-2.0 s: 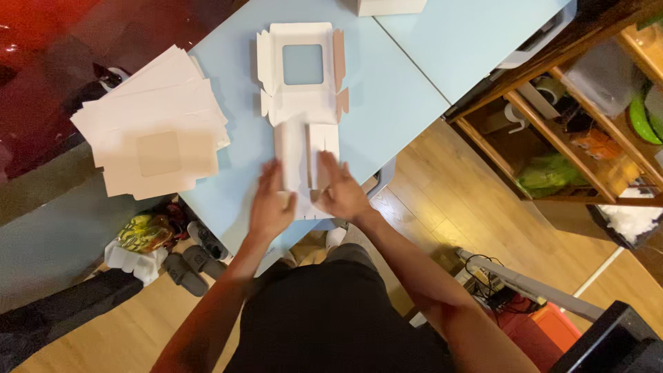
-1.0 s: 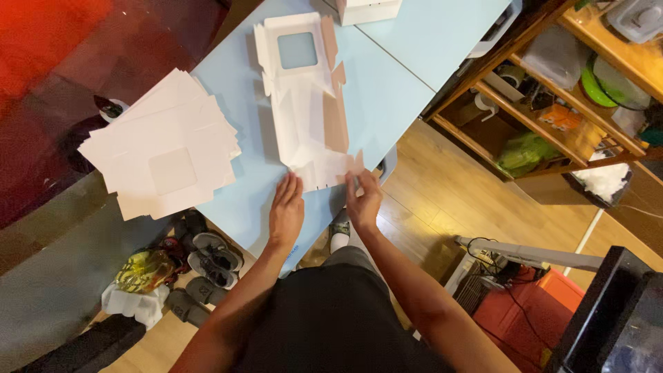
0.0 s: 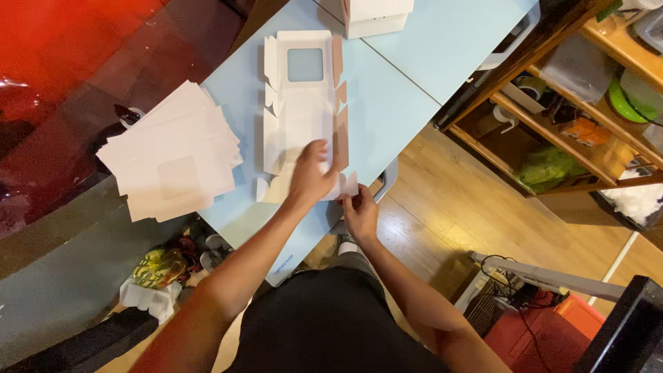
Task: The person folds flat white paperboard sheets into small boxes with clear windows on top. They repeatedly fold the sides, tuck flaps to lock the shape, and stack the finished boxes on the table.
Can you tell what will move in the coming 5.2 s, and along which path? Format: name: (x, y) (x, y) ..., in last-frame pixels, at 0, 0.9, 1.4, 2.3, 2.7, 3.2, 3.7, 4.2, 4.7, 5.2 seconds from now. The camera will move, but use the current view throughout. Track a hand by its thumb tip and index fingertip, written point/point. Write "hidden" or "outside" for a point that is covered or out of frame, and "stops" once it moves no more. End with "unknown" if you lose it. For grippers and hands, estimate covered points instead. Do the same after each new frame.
white paperboard window box: (306, 126) (311, 122) (313, 120) (314, 136) (320, 139) (319, 137) (316, 129) (315, 134) (315, 131) (314, 139)
left hand: (334, 161)/(321, 146) (343, 154)/(345, 157) (343, 159)/(340, 161) (346, 130)/(346, 140) (322, 143)/(317, 153) (281, 115)/(279, 120) (282, 118)/(274, 125) (282, 126)/(272, 125) (283, 130)/(278, 130) (284, 134)/(276, 131)
right hand: (346, 195)/(348, 187) (346, 158)/(348, 167) (357, 90)/(361, 99) (350, 129)/(353, 133) (351, 136)/(369, 131) (286, 140)/(288, 137) (292, 139)/(285, 137) (293, 141)/(288, 138) (289, 143)/(286, 137) (283, 142)/(278, 135)

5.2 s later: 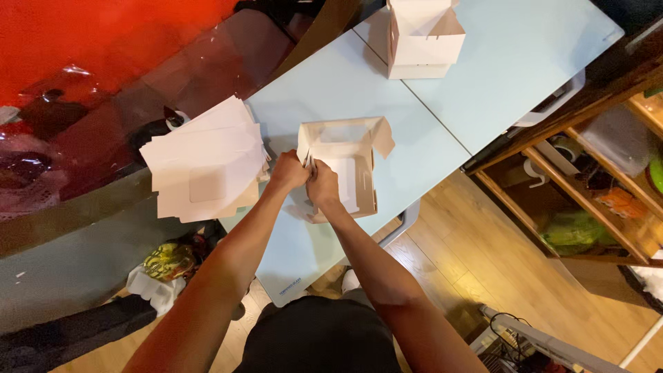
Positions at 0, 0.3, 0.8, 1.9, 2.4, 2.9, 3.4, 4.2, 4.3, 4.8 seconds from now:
white paperboard window box: (341, 172) (342, 166) (344, 171) (341, 174) (337, 170) (328, 212) (333, 209) outside outside outside
left hand: (313, 163)/(306, 159) (308, 162)/(299, 178) (305, 211)/(303, 215) (310, 194)/(308, 196) (307, 149)/(306, 145) (295, 194)/(299, 203) (301, 198)/(301, 203) (406, 5)/(405, 4) (411, 16)/(409, 10) (398, 23)/(396, 18)
right hand: (311, 170)/(308, 163) (314, 166)/(310, 163) (310, 184)/(318, 180) (326, 194)/(321, 191) (366, 145)/(367, 140) (356, 189)/(356, 194) (359, 197)/(360, 194) outside outside (468, 7)/(470, 7)

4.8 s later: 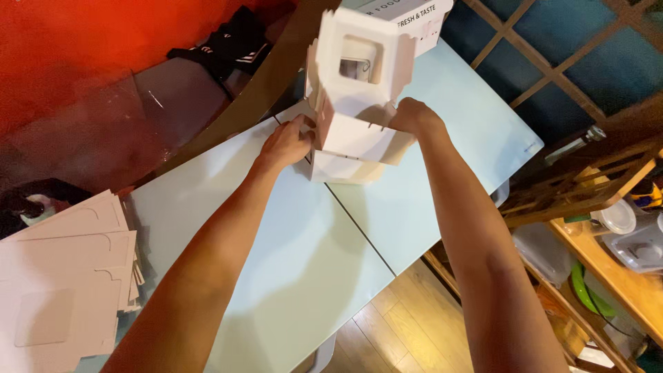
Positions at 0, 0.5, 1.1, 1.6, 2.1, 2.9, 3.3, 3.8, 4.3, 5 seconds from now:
white paperboard window box: (360, 93) (356, 98) (349, 139) stops
white paperboard window box: (54, 300) (54, 300) (54, 300) (62, 284) outside (219, 344) (228, 341) (232, 344) (225, 340) (223, 345)
left hand: (311, 134)/(311, 126) (305, 118)/(307, 115) (280, 180)/(267, 158) (61, 359)/(39, 312) outside (258, 240)/(255, 232) (232, 234)/(237, 226) (231, 246)/(239, 239) (229, 249)/(229, 222) (209, 270)/(209, 264)
right hand: (388, 122)/(392, 118) (378, 100)/(389, 108) (357, 158)/(395, 153) (156, 318)/(159, 308) (156, 339)/(188, 319) (261, 298)/(286, 276) (269, 243)/(273, 236) (269, 273)/(266, 254) outside/(223, 322) (199, 371)/(216, 321)

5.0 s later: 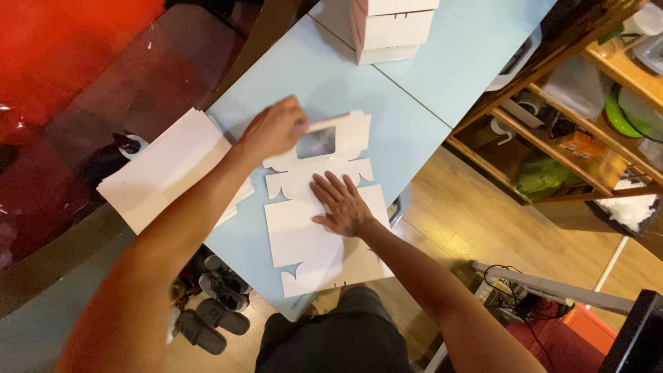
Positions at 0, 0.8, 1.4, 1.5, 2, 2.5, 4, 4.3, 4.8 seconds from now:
white paperboard window box: (323, 202) (326, 204) (326, 188) (325, 186) (312, 159) (319, 174) (325, 178) stops
left hand: (303, 132)/(302, 128) (295, 136)/(320, 111) (320, 201)/(324, 182) (317, 201)/(322, 186) (301, 146)/(318, 164) (315, 220)/(308, 203) (287, 127)/(278, 107) (312, 137)/(299, 106) (291, 172)/(267, 163)
right hand: (313, 220)/(314, 183) (346, 294)/(325, 252) (342, 258)/(322, 246) (342, 247)/(320, 238) (338, 179)/(337, 173) (331, 244)/(330, 236) (358, 121)/(357, 104) (324, 135)/(333, 104) (354, 167)/(376, 157)

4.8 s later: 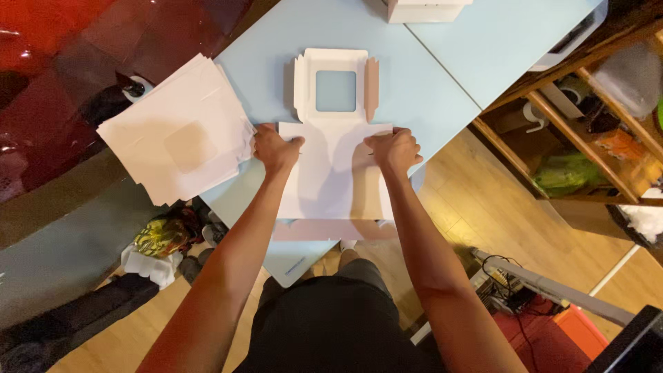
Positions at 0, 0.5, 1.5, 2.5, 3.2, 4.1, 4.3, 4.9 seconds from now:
white paperboard window box: (335, 153) (334, 155) (337, 148) (335, 145) (332, 130) (332, 123) (331, 120) (327, 114)
left hand: (300, 139)/(275, 126) (331, 157)/(316, 126) (302, 188)/(290, 173) (291, 225)/(292, 229) (292, 212)/(278, 193) (364, 158)/(358, 164) (365, 160)/(364, 164) (365, 158)/(357, 165)
right hand: (368, 140)/(394, 132) (340, 160)/(357, 129) (381, 196)/(392, 181) (383, 213)/(389, 218) (371, 208)/(377, 198) (375, 187)/(372, 181) (374, 175)/(373, 175) (374, 171)/(374, 174)

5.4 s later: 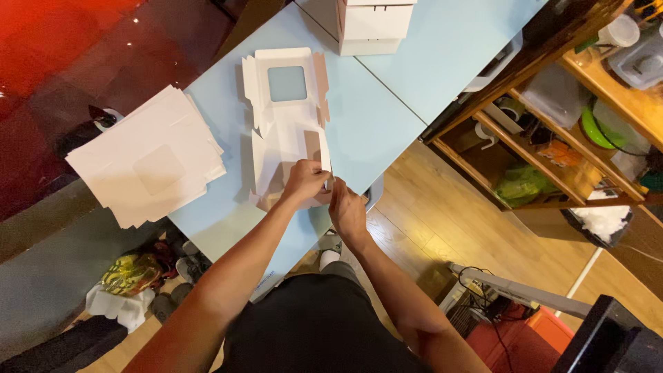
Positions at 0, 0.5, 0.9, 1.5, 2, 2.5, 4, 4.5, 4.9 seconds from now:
white paperboard window box: (291, 135) (290, 134) (292, 133) (292, 130) (301, 133) (304, 145) (281, 134) (281, 131) (287, 139)
left hand: (328, 173)/(329, 175) (330, 174)/(329, 178) (335, 167)/(328, 173) (325, 147)/(323, 156) (334, 150)/(332, 154) (334, 147)/(340, 154) (244, 124)/(247, 114) (232, 114)/(239, 108) (250, 125)/(248, 118)
right hand: (336, 189)/(335, 184) (336, 183)/(336, 179) (337, 164)/(339, 168) (329, 119)/(336, 122) (339, 126)/(344, 132) (341, 141)/(343, 147) (259, 178)/(260, 177) (256, 184)/(264, 174) (263, 163)/(263, 165)

